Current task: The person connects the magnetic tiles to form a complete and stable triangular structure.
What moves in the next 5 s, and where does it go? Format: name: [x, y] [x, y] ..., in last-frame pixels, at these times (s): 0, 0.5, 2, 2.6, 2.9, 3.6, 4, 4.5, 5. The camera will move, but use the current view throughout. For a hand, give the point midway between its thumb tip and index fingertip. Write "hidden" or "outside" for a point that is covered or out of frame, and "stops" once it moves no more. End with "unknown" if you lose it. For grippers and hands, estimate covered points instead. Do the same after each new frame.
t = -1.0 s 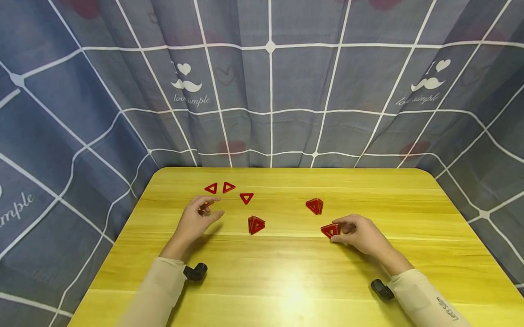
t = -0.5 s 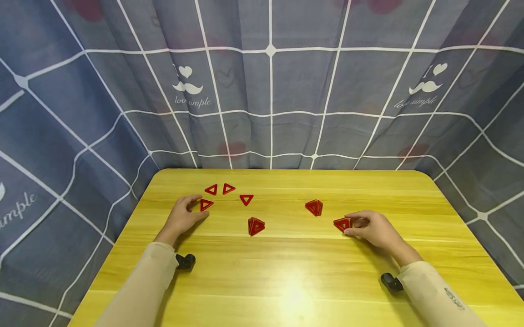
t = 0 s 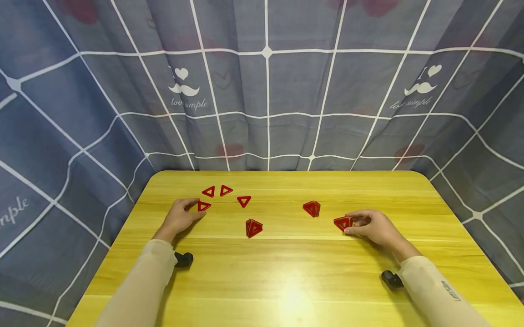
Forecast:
red triangular magnetic tile: [203, 206] [211, 203] [289, 259] stops
left hand: [198, 207] [206, 204] [287, 263] [284, 262] [285, 262] [280, 258] [261, 225] [241, 203] [244, 202]
right hand: [346, 225] [346, 226] [344, 225] [349, 217] [319, 238] [286, 259] stops

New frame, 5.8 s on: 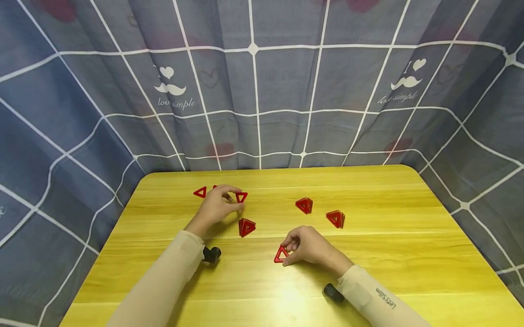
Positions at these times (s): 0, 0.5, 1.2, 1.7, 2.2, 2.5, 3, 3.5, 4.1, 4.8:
red triangular magnetic tile: [241, 197] [269, 233] [275, 252] [275, 253] [274, 254] [273, 254] [273, 254] [273, 254] [273, 254] [267, 253]
left hand: [241, 200] [268, 238] [276, 257] [275, 258] [274, 259] [274, 260] [273, 256] [245, 218] [205, 191] [202, 194]

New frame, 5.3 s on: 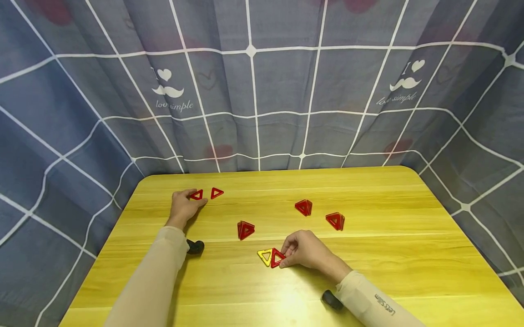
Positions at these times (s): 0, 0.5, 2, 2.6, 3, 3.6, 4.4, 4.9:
red triangular magnetic tile: [197, 195] [198, 199] [266, 243] [268, 244] [276, 248] [278, 252] stops
left hand: [197, 195] [198, 199] [269, 248] [271, 249] [275, 251] [272, 261] stops

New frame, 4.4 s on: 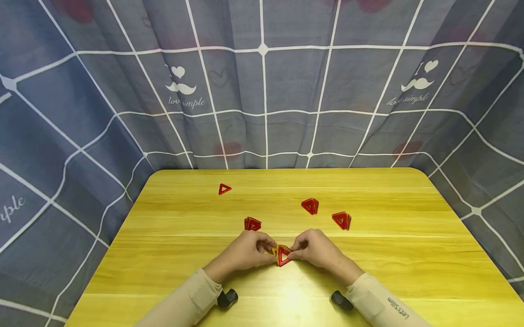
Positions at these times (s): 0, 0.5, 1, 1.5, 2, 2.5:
left hand: [275, 257] [279, 257] [275, 254] [268, 231] [229, 191] [224, 189]
right hand: [288, 260] [286, 262] [287, 265] [279, 253] [279, 260] [279, 260]

